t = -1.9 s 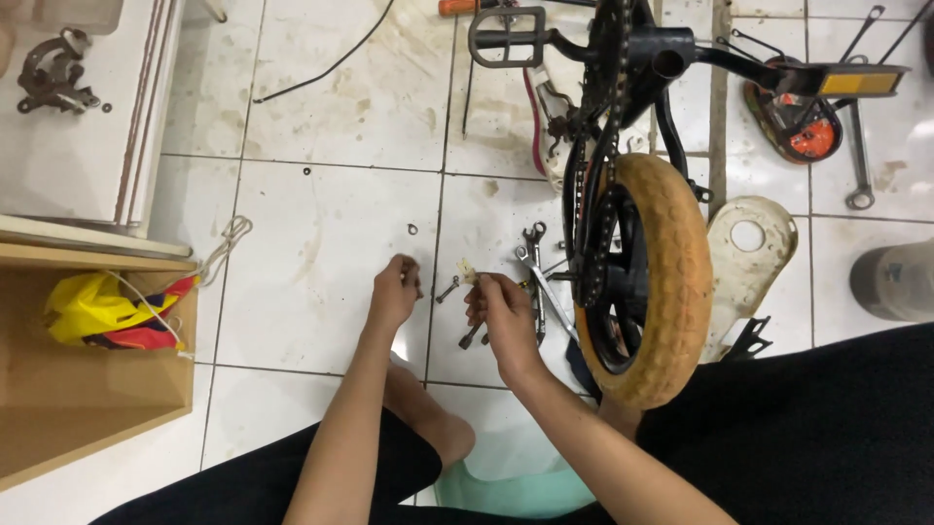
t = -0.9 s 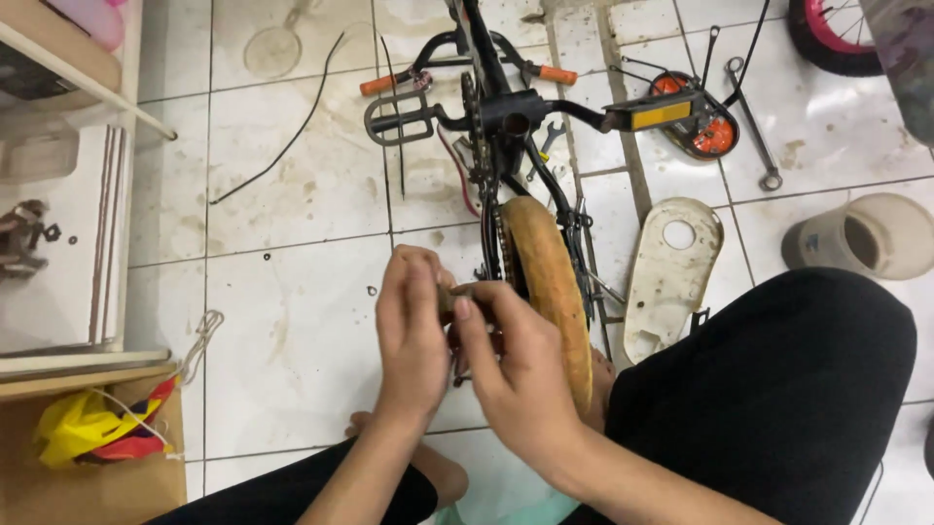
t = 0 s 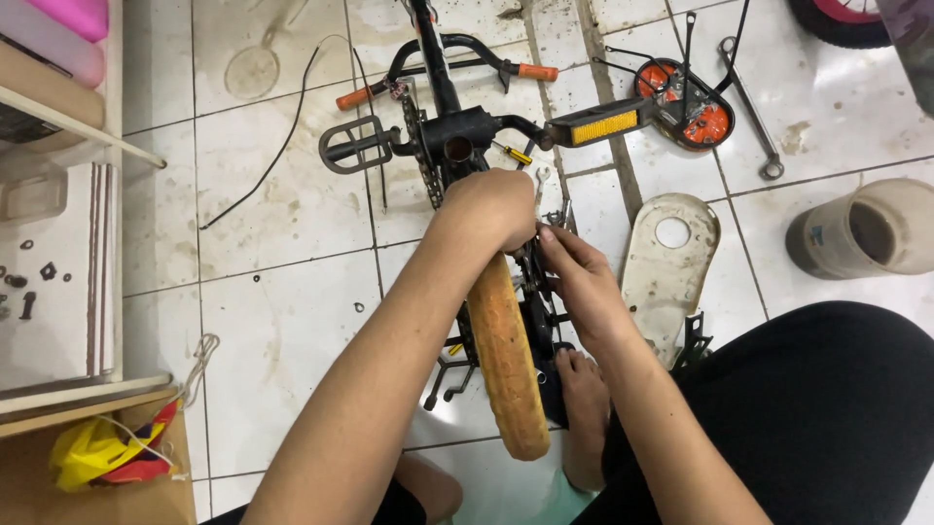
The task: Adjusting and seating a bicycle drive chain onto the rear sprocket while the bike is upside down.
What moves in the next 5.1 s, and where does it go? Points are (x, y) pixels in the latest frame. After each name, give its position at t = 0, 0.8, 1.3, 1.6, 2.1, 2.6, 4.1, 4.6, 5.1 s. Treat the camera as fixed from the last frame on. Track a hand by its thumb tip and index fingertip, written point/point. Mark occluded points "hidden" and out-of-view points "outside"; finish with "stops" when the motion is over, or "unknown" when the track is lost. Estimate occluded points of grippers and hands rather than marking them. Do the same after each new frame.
left hand: (508, 231)/(509, 223) (506, 246)/(506, 227) (516, 234)/(503, 236) (518, 245)/(502, 249) (506, 241)/(501, 235) (502, 237)/(502, 236) (511, 239)/(509, 239) (514, 241)/(509, 237) (510, 245)/(491, 244)
right hand: (545, 235)/(540, 230) (537, 243)/(532, 228) (531, 241)/(532, 227) (525, 247)/(527, 226) (528, 257)/(526, 224) (520, 256)/(526, 228) (517, 275)/(527, 267) (519, 280)/(528, 268) (535, 291)/(537, 271)

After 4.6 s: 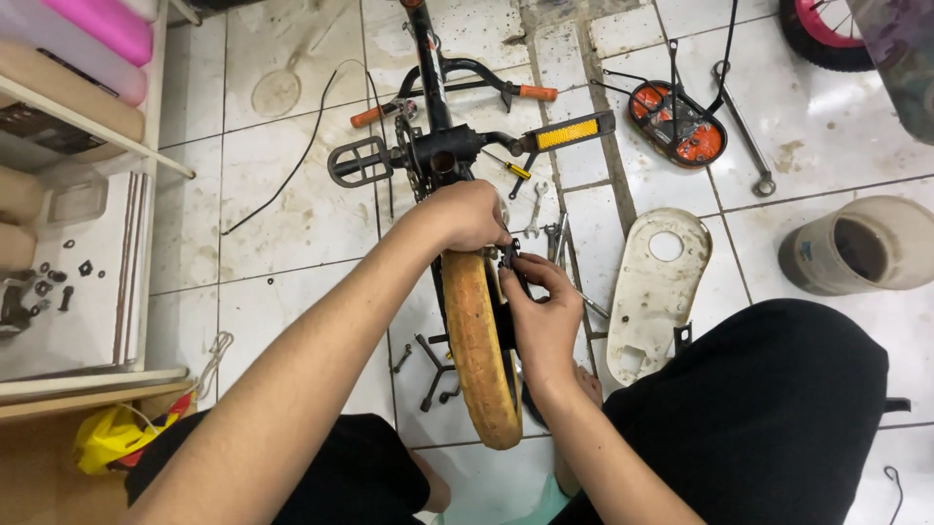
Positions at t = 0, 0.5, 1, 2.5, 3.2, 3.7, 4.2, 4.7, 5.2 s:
small metal clamp bracket: (501, 252) (494, 253) (484, 254) (517, 251) (498, 247) (495, 256) (490, 269) (498, 256) (512, 253)
left hand: (501, 239)/(498, 236) (497, 243)/(482, 243) (504, 237)/(490, 237) (485, 262)/(466, 249) (475, 243)/(476, 245) (502, 241)/(472, 244) (497, 248)/(477, 253) (487, 236)/(478, 247) (473, 258)/(480, 253)
right hand: (502, 273)/(512, 263) (516, 284)/(520, 267) (476, 285)/(471, 252) (540, 265)/(533, 251) (516, 262)/(507, 247) (502, 277)/(495, 261) (506, 286)/(497, 274) (513, 278)/(507, 260) (529, 272)/(519, 255)

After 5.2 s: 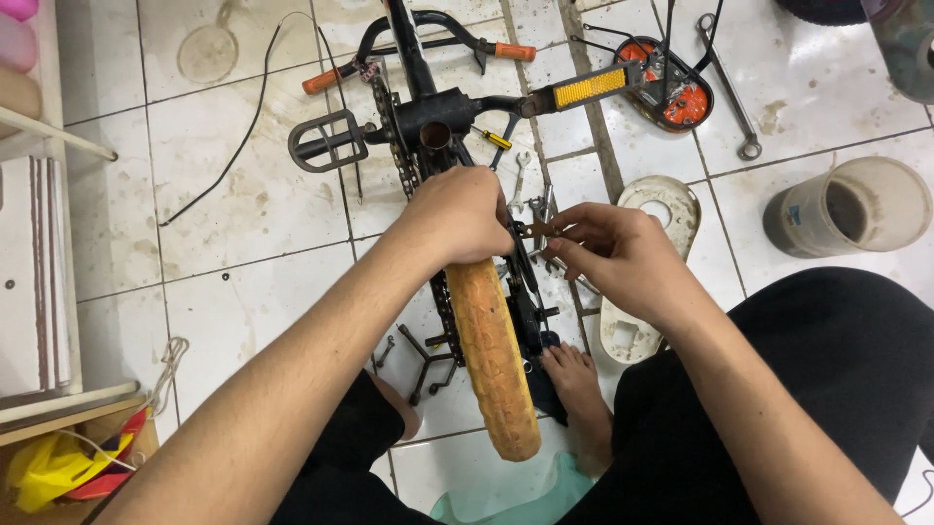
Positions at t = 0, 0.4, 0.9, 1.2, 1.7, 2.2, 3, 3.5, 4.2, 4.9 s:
small metal clamp bracket: (540, 229) (551, 239) (563, 221) (541, 221) hidden hidden (513, 201) (541, 225) (525, 223) (525, 230)
left hand: (492, 236)/(497, 230) (488, 236)/(498, 228) (507, 217)/(497, 230) (512, 154)/(505, 228) (510, 152)/(499, 227) (513, 160)/(501, 221) (517, 179)/(489, 230) (493, 233)/(500, 223) (482, 214)/(488, 214) (487, 240)/(492, 233)
right hand: (561, 250)/(547, 231) (571, 234)/(549, 242) (579, 228)/(553, 232) (573, 229)/(529, 229) (502, 203)/(494, 209) (491, 204)/(491, 202) (520, 198)/(521, 196) (545, 222)/(548, 223) (529, 222)/(535, 215) (529, 226)/(532, 222)

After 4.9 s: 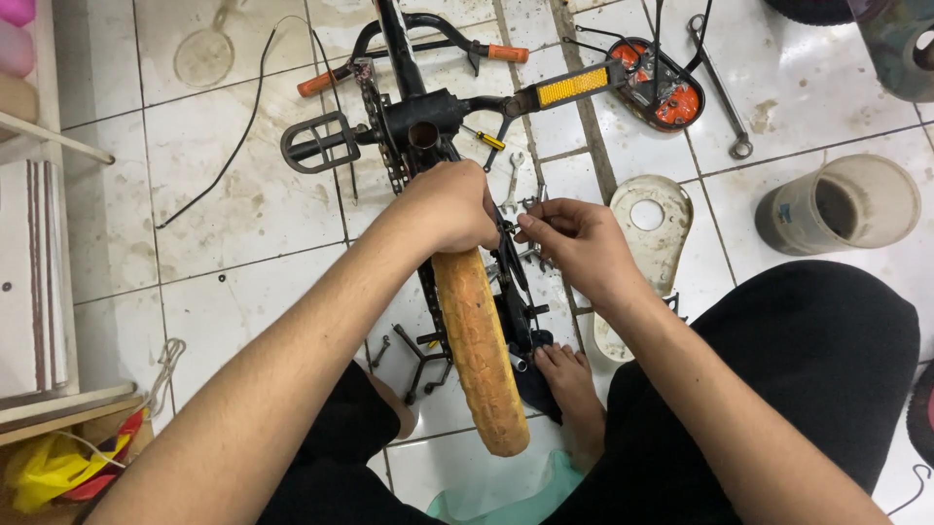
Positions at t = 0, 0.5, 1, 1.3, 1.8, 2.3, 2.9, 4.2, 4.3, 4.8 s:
left hand: (478, 238)/(484, 231) (484, 235)/(484, 231) (472, 230)/(472, 224) (476, 225)/(468, 218) (479, 222)/(467, 224) (485, 225)/(470, 222) (471, 235)/(481, 226) (480, 226)/(488, 223) stops
right hand: (520, 223)/(524, 220) (517, 224)/(523, 220) (512, 228)/(519, 222) (513, 227)/(519, 219) (515, 229)/(518, 217) (517, 234)/(517, 221) (516, 235)/(516, 224) (519, 236)/(516, 224) (520, 233)/(517, 225) (517, 244)/(517, 229)

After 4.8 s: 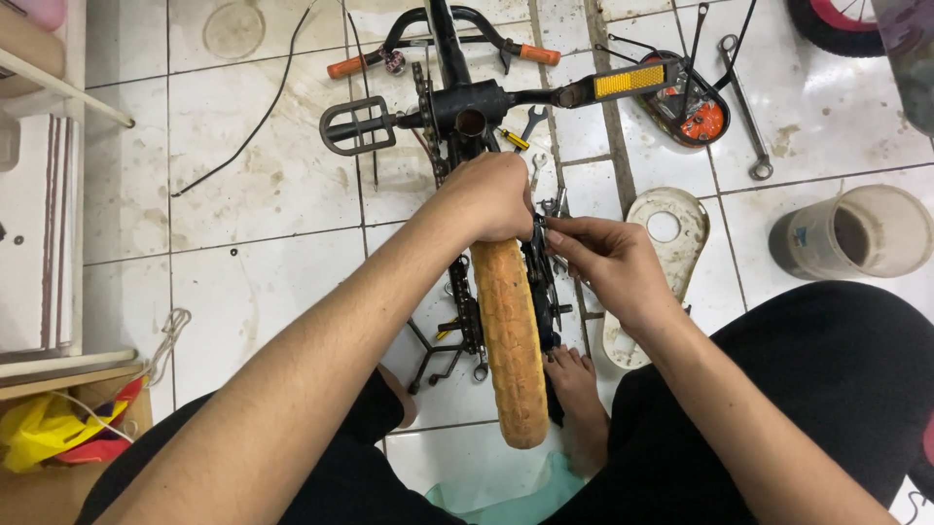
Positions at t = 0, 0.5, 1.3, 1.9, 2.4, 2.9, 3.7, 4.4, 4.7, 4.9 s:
small metal clamp bracket: (543, 223) (544, 222) (559, 219) (544, 235) (545, 226) (554, 212) (529, 210) (525, 213) (522, 216) (514, 214)
left hand: (512, 225)/(523, 219) (521, 216)/(514, 215) (509, 221)/(521, 220) (511, 223)/(512, 219) (520, 218)/(517, 209) (531, 207)/(525, 196) (515, 238)/(518, 233) (516, 239)/(514, 234) (520, 244)/(512, 235) (520, 250)/(508, 241)
right hand: (550, 242)/(548, 228) (548, 245)/(546, 228) (569, 236)/(567, 214) (533, 259)/(538, 224) (539, 254)/(548, 212) (570, 226)/(564, 204) (546, 209)/(531, 192) (541, 221)/(540, 204) (539, 230)/(539, 216) (531, 218)/(531, 208)

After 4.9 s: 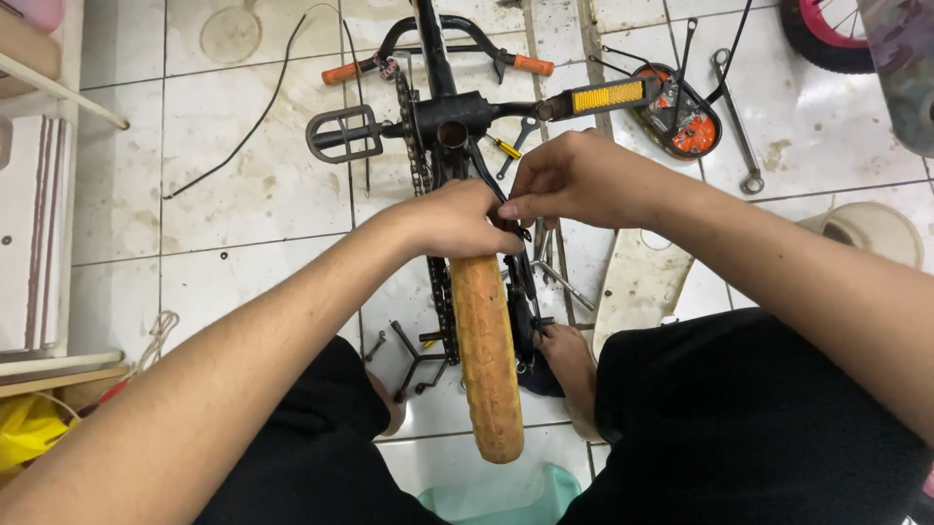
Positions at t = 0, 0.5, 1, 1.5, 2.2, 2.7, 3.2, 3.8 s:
small metal clamp bracket: (501, 213) (508, 216) (508, 206) (514, 200) (517, 215) stops
left hand: (505, 249)/(495, 240) (493, 232)/(493, 237) (495, 231)/(494, 231) (500, 220)/(494, 238) (499, 237)/(486, 240) (514, 248)/(483, 216) (521, 253)/(486, 212) (522, 248)/(498, 222)
right hand: (516, 217)/(518, 207) (523, 235)/(517, 208) (535, 247)/(535, 242) (540, 242)/(535, 248) (530, 236)/(533, 242) (533, 238)/(533, 242) (532, 235)/(534, 237) (534, 234)/(538, 234)

